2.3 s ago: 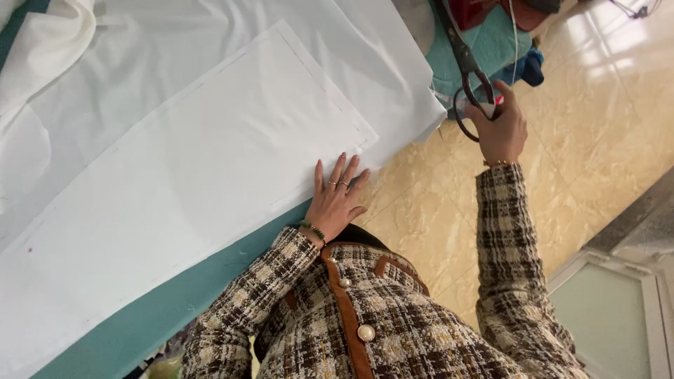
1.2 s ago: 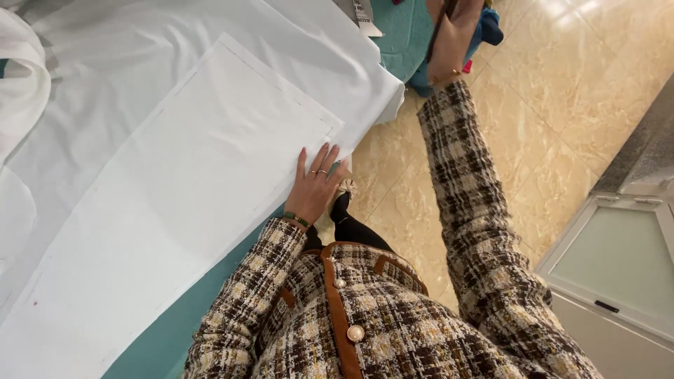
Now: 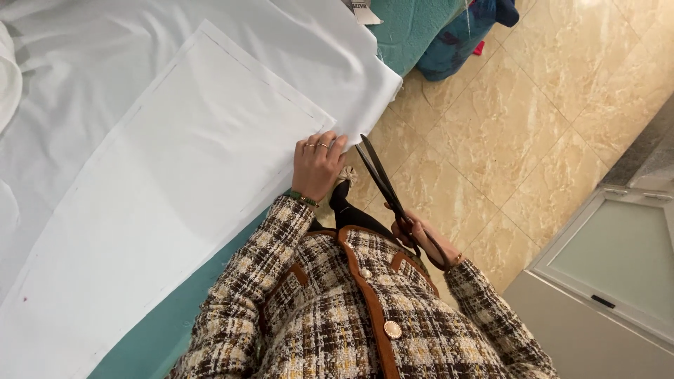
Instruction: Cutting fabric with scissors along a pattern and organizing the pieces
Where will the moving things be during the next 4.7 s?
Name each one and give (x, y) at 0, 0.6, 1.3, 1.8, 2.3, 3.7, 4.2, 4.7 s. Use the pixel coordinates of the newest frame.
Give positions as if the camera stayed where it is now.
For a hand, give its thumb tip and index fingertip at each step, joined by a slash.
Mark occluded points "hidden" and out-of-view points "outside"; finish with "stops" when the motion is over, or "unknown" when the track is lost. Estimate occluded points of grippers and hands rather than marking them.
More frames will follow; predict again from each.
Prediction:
large black tailor scissors: (394, 202) (394, 182) (394, 168) (384, 151) (366, 136) (316, 100) (296, 86) (290, 80)
white fabric sheet: (174, 137) (169, 145) (167, 142) (171, 152) (167, 149) (100, 141) (93, 137) (90, 143)
left hand: (343, 146)/(343, 136) (346, 145)/(344, 146) (343, 144)/(343, 146) (344, 144)/(344, 145) (343, 145)/(342, 144) (324, 148)/(324, 148) (318, 147)/(320, 146) (318, 147)/(319, 145)
right hand: (412, 221)/(386, 216) (413, 198)/(392, 182) (411, 179)/(389, 172) (393, 160)/(378, 162) (374, 145)/(370, 156) (318, 112)/(329, 117) (294, 91)/(308, 104) (286, 86)/(303, 101)

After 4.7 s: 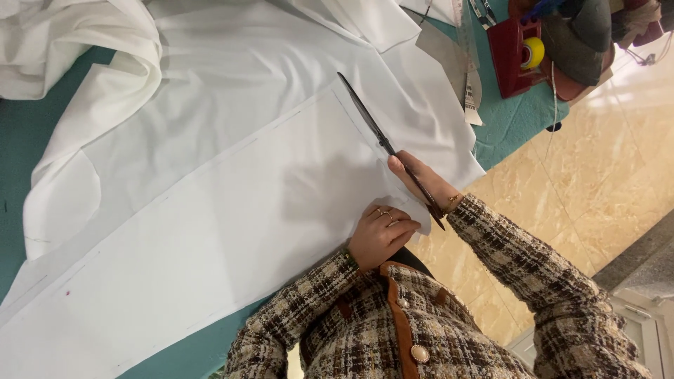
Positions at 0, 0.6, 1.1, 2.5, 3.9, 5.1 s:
large black tailor scissors: (388, 147) (388, 146) (417, 178) (433, 120) (464, 169) (481, 172)
white fabric sheet: (232, 179) (220, 176) (220, 176) (261, 210) (356, 187) (349, 202)
left hand: (415, 225)/(419, 225) (339, 194)/(334, 163) (346, 122)/(341, 80) (429, 231)/(419, 210) (428, 213)/(427, 211) (414, 218)/(413, 215)
right hand: (387, 154)/(389, 166) (388, 160)/(392, 171) (422, 193)/(416, 194) (460, 132)/(459, 124) (498, 169)/(456, 163) (518, 169)/(473, 171)

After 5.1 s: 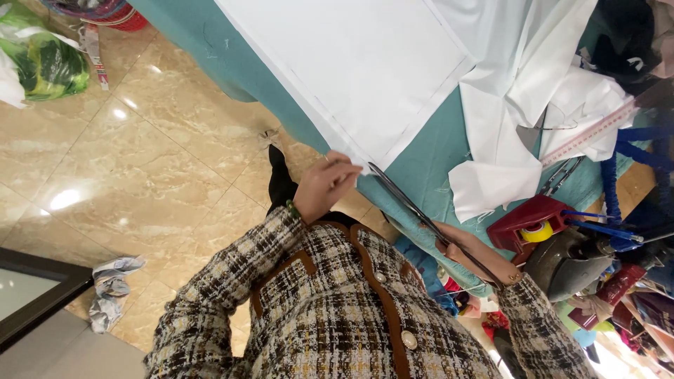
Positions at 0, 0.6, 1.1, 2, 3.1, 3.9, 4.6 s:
large black tailor scissors: (424, 219) (416, 235) (509, 259) (418, 212) (384, 174) (362, 151) (342, 129)
white fabric sheet: (390, 58) (393, 61) (385, 62) (388, 61) (396, 58) (396, 49) (403, 30)
narrow white fabric strip with label: hidden (350, 179) (356, 192) (364, 212) (359, 204) (344, 168) (339, 160)
left hand: (357, 173)/(361, 169) (358, 146)/(364, 143) (361, 186)/(364, 181) (357, 187)/(361, 185) (359, 187)/(358, 189) (356, 189)/(353, 190) (352, 189)/(347, 191)
right hand: (446, 242)/(417, 218) (441, 255)/(416, 233) (528, 282)/(512, 258) (437, 224)/(408, 205) (394, 185)/(377, 186) (367, 156)/(360, 162) (343, 128)/(348, 152)

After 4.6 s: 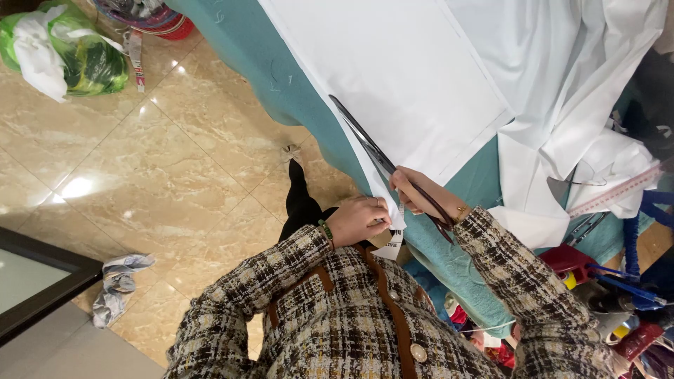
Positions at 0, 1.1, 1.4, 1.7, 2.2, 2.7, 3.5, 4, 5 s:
large black tailor scissors: (389, 168) (349, 114) (332, 93) (329, 89) (325, 86) (323, 80) (302, 51) (299, 47) (541, 197)
white fabric sheet: (448, 79) (439, 52) (437, 44) (436, 41) (415, 5) stops
narrow white fabric strip with label: (383, 198) (373, 184) (375, 183) (373, 184) (356, 167) (346, 150) (345, 147) (347, 146) (317, 106)
left hand: (388, 224)/(382, 225) (388, 227)/(385, 226) (388, 227)/(386, 228) (386, 228)/(386, 229) (293, 61)/(274, 43) (277, 40)/(273, 39) (278, 52)/(272, 49) (279, 53)/(273, 51) (435, 151)/(443, 119)
right hand: (391, 169)/(390, 190) (348, 113)/(354, 143) (332, 89)/(339, 122) (327, 87)/(337, 121) (325, 80)/(332, 116) (322, 76)/(329, 110) (300, 44)/(310, 83) (297, 40)/(307, 80) (550, 199)/(513, 204)

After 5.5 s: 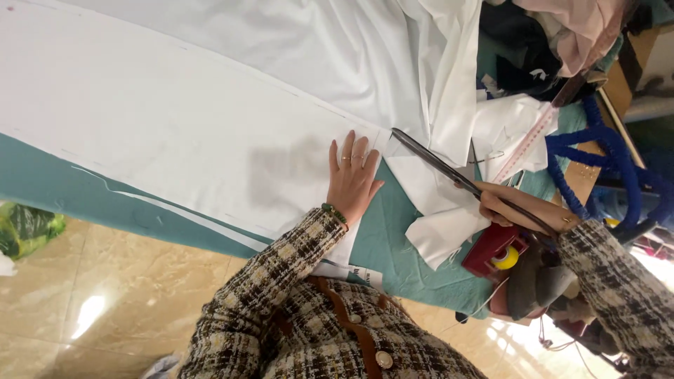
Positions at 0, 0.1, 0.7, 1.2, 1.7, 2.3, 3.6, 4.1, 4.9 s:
large black tailor scissors: (469, 185) (468, 181) (442, 152) (432, 145) (417, 137) (382, 122) (269, 70) (221, 46) (97, 2)
left hand: (383, 181)/(375, 155) (383, 181)/(376, 152) (383, 187)/(376, 153) (321, 203)/(308, 179) (284, 206)/(267, 187) (283, 205)/(267, 188) (169, 188)/(152, 170) (87, 153)/(54, 132) (70, 149)/(39, 132)
right hand: (487, 201)/(471, 197) (479, 194)/(469, 205) (460, 169)/(441, 164) (442, 159)/(429, 152) (424, 146)/(423, 155) (387, 127)/(405, 145) (276, 78)/(286, 94) (221, 42)/(250, 71) outside/(144, 32)

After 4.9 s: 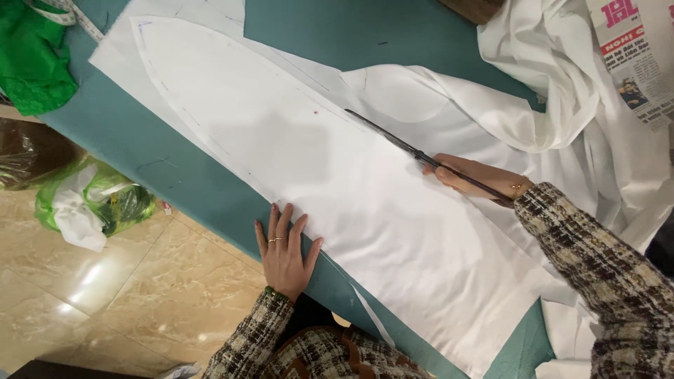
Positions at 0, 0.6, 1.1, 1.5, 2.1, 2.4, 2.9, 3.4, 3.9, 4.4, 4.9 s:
large black tailor scissors: (423, 158) (387, 135) (365, 120) (348, 104) (319, 88) (296, 74) (271, 53) (245, 33) (245, 34) (240, 33) (226, 37)
left hand: (323, 238)/(306, 218) (321, 241)/(305, 220) (318, 240)/(303, 217) (321, 239)/(297, 215) (258, 199)/(233, 172) (174, 120)/(142, 85) (154, 78)/(126, 33) (150, 74)/(121, 26) (150, 74)/(119, 26) (150, 74)/(118, 25) (147, 68)/(109, 25)
right hand: (434, 164)/(444, 186) (389, 137)/(407, 158) (373, 125)/(376, 147) (350, 100)/(360, 129) (321, 85)/(336, 110) (295, 72)/(314, 97) (272, 56)/(294, 74) (234, 39)/(262, 52) (239, 45)/(262, 41) (237, 49)/(252, 35) (226, 60)/(248, 65)

